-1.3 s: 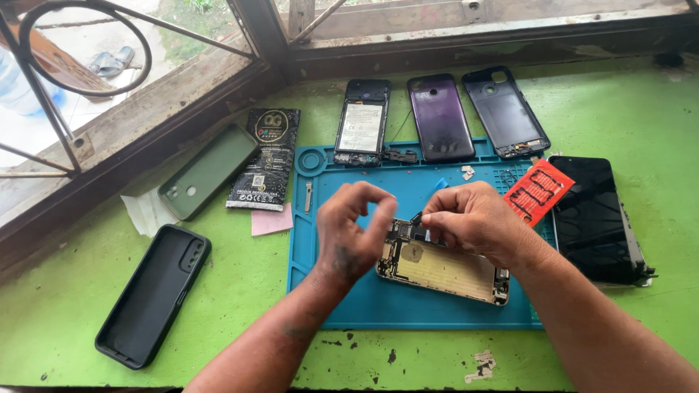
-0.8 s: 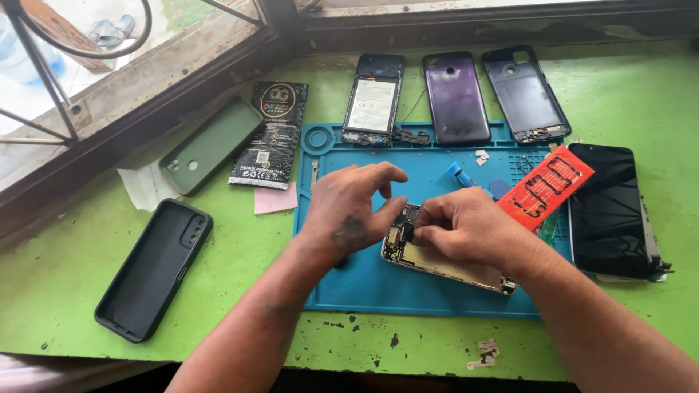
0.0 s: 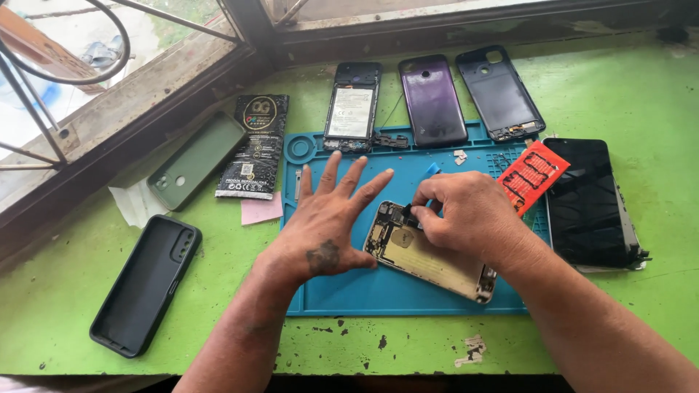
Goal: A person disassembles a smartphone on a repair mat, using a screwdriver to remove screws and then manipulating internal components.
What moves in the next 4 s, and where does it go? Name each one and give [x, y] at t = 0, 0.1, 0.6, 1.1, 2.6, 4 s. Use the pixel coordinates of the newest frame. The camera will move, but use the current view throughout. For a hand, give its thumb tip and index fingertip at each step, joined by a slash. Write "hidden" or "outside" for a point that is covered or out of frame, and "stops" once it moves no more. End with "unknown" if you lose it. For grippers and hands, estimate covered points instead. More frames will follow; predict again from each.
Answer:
small black flex cable component: [410, 213] [412, 213] [426, 209] [389, 211] [392, 209] [391, 205]
left hand: [369, 269]/[389, 171] [368, 260]/[381, 165] [375, 235]/[382, 163] [366, 197]/[374, 192] [378, 205]/[397, 170] [379, 217]/[385, 210]
right hand: [419, 208]/[418, 209] [422, 210]/[425, 212] [437, 203]/[437, 202] [399, 210]/[394, 211] [403, 211]/[402, 218] [405, 196]/[402, 199]

